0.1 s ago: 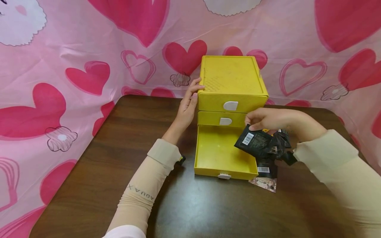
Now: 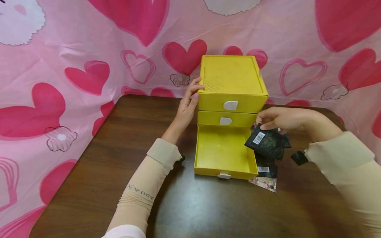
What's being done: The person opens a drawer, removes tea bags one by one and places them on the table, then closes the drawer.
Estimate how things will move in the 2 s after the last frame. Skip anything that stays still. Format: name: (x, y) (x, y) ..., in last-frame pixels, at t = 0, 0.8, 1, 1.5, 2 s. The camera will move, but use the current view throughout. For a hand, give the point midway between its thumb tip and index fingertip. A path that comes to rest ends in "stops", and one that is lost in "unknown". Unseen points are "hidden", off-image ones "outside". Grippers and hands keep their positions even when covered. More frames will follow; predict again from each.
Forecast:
black tea bag with barcode: (264, 141) (266, 124) (263, 125) stops
right hand: (260, 129) (272, 113) (265, 117) (275, 129) (256, 175)

